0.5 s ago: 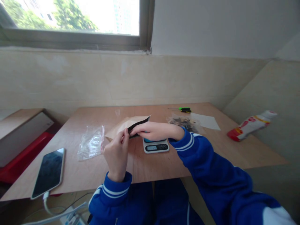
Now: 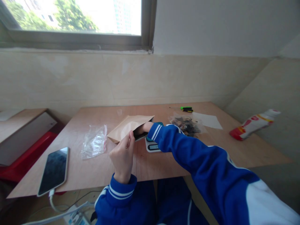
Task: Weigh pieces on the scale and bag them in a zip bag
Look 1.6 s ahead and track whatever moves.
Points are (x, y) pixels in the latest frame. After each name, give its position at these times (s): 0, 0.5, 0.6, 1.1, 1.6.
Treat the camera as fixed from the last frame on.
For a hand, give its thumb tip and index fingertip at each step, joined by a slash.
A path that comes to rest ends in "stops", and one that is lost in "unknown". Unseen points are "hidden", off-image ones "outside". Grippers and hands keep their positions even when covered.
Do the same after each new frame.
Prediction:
tan dried slice: hidden hidden hidden (139, 132) (159, 119)
left hand: (132, 135)/(132, 134) (134, 136)/(133, 136) (133, 135)/(132, 136) (127, 132)/(127, 132) (125, 129)/(125, 131)

